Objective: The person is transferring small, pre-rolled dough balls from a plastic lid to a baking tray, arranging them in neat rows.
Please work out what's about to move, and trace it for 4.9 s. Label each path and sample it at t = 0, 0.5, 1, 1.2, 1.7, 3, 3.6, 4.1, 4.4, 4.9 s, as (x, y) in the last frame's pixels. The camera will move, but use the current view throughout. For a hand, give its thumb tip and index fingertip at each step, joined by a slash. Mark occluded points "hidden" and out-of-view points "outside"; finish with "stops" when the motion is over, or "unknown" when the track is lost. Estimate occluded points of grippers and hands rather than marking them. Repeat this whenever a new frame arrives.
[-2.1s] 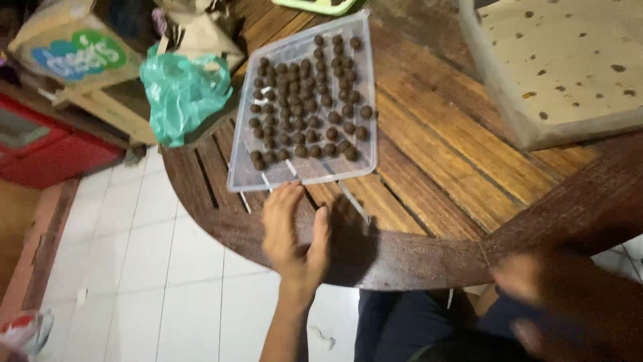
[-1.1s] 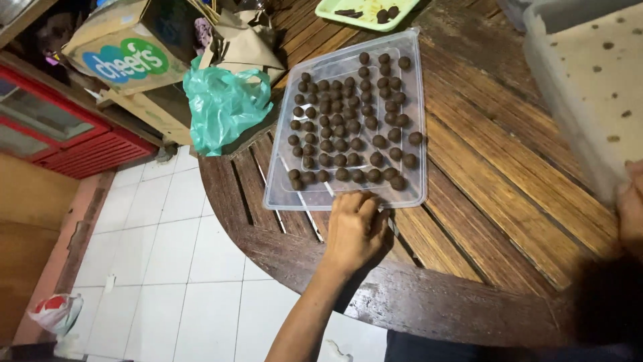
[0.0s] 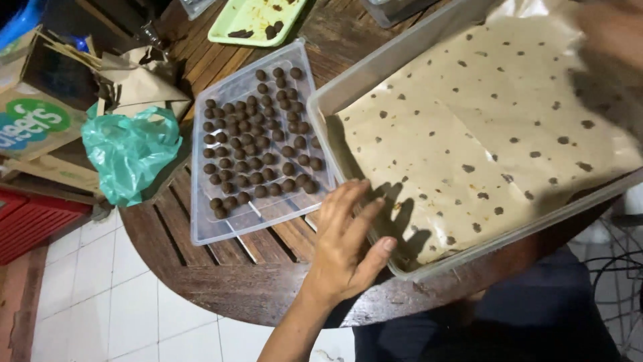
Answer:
large translucent plastic tray lined with brown paper: (482, 136) (480, 138) (449, 161) stops
brown dough ball: (295, 73) (295, 73) (295, 73) (295, 73) (308, 70) (341, 127) (332, 124) stops
left hand: (390, 241)/(378, 204) (385, 246)/(375, 244) (267, 217)/(252, 181) (152, 192)/(143, 182) (137, 222)/(148, 215) (161, 207)/(167, 213) (167, 211)/(170, 211) (168, 206)/(172, 206) (168, 200)/(176, 205) (172, 202)/(180, 205)
right hand: (516, 99)/(522, 71) (497, 62)/(507, 29) (450, 44)/(453, 50) (323, 40)/(328, 50) (312, 83)/(300, 64) (346, 133)/(335, 120) (346, 121)/(334, 105) (300, 97)/(294, 91) (301, 103)/(298, 101) (305, 102)/(297, 99)

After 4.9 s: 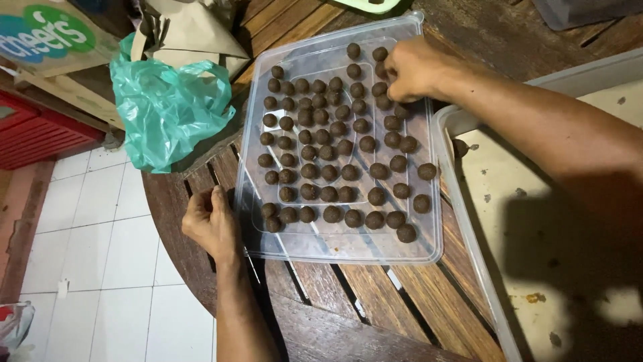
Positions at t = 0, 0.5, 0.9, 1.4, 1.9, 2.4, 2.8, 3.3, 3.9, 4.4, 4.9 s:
brown dough ball: (392, 75) (499, 146) (480, 143) stops
brown dough ball: (406, 233) (406, 233) (406, 233) (406, 233) (417, 221) (429, 206) (508, 136) (502, 134) stops
brown dough ball: (422, 203) (422, 203) (422, 203) (422, 203) (422, 203) (422, 203) (422, 203) (422, 203) (490, 161) (545, 127) (526, 125)
right hand: (407, 98)/(400, 92) (503, 160)/(488, 139) (482, 159)/(470, 129) (475, 154)/(460, 121) (416, 252)/(424, 243) (420, 215)/(437, 220) (504, 145)/(518, 128) (505, 145)/(512, 103) (433, 224)/(443, 233) (542, 141)/(537, 121) (521, 139)/(528, 121)

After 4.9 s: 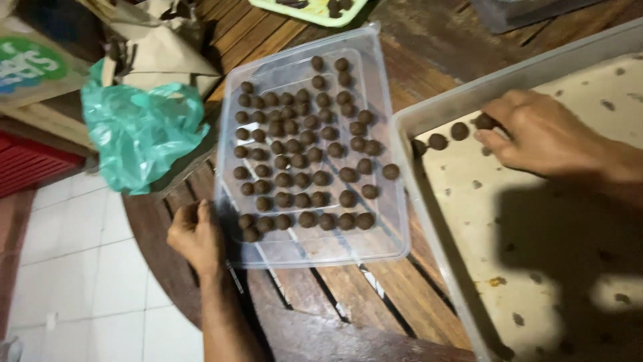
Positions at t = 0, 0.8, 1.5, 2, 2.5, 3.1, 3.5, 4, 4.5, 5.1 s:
brown dough ball: (366, 220) (366, 220) (371, 212) (534, 115) (509, 116) stops
right hand: (482, 136)/(488, 119) (391, 204)/(382, 203) (380, 216)/(371, 205) (535, 128)/(529, 117) (507, 128)/(514, 110) (390, 213)/(385, 204) (391, 227)/(373, 216) (383, 238)/(357, 222) (378, 235)/(347, 219) (382, 244)/(355, 236)

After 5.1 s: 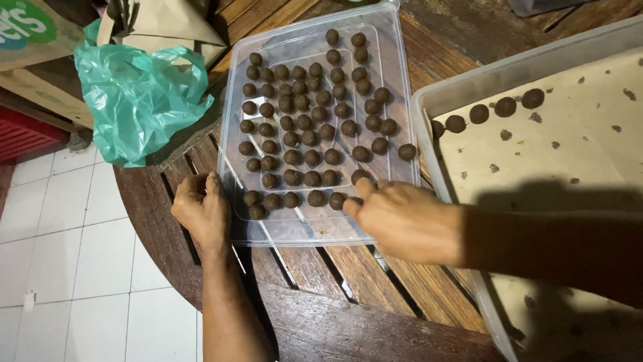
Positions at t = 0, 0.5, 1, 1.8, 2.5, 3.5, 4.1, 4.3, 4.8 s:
brown dough ball: (354, 203) (361, 185) (439, 149) (557, 94) stops
brown dough ball: hidden hidden hidden hidden (608, 79) (589, 83) stops
right hand: (394, 225)/(364, 218) (379, 205)/(369, 195) (394, 228)/(365, 216) (554, 105)/(558, 88) (596, 86)/(579, 72) (607, 87)/(602, 57) (397, 163)/(385, 151) (396, 166)/(386, 157) (397, 188)/(362, 175)

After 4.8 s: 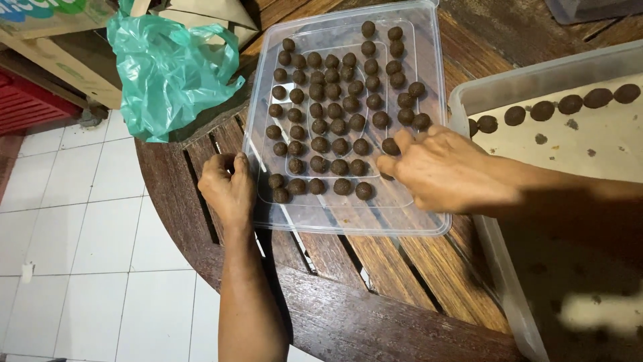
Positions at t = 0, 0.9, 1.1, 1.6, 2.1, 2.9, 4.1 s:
brown dough ball: (387, 174) hidden hidden outside outside stops
right hand: (426, 180)/(389, 165) (411, 199)/(386, 187) (409, 199)/(380, 184) outside outside/(641, 88) outside (608, 75)/(606, 36)

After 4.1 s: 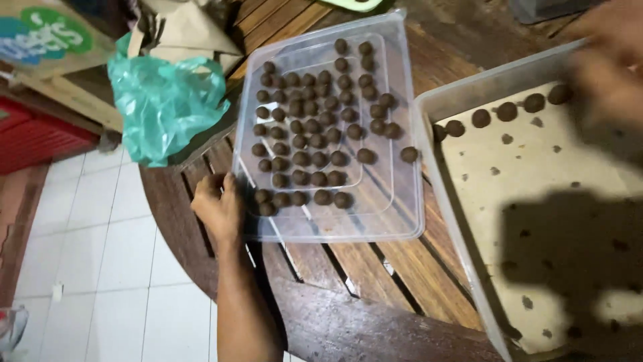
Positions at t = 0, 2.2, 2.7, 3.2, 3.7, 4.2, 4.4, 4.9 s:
brown dough ball: (366, 156) (366, 156) (469, 124) (583, 89) outside outside outside outside
right hand: (574, 71)/(567, 34) outside (389, 171)/(380, 164) (407, 110)/(417, 99) outside outside outside outside

